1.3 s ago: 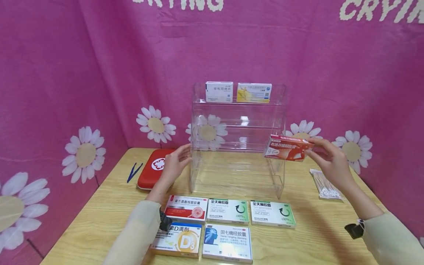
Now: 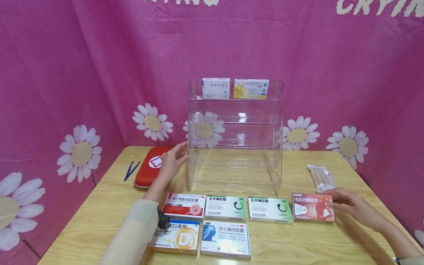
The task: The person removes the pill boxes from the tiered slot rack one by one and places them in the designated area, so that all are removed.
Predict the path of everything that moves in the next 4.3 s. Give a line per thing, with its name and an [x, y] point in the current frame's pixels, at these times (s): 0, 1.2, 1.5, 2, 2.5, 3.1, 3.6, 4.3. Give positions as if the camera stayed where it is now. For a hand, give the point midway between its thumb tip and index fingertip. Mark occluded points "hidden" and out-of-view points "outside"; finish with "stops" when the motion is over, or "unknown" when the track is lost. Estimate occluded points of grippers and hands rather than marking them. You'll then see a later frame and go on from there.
yellow and white pill box: [251, 89] [251, 89] [251, 89] [251, 89] [251, 89] [251, 90] [254, 78] [267, 105]
right hand: [323, 197] [317, 186] [298, 155] [277, 104] [263, 87] [262, 87] [267, 76] [285, 106]

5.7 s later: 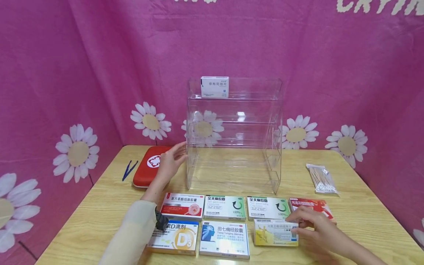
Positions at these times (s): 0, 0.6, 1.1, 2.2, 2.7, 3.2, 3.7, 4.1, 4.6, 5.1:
white pill box: [215, 87] [215, 87] [215, 87] [215, 87] [215, 87] [215, 87] [215, 88] [223, 78] [248, 87] [279, 127]
right hand: [288, 222] [284, 226] [283, 228] [259, 152] [238, 102] [226, 85] [226, 85] [236, 78] [261, 88] [295, 127]

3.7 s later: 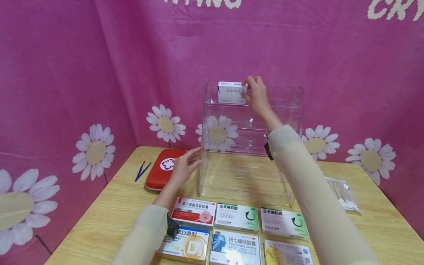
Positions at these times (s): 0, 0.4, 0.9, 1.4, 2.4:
white pill box: [233, 93] [242, 83] [268, 93] [301, 136] [345, 239]
right hand: [244, 90] [255, 84] [282, 94] [317, 137] [361, 233]

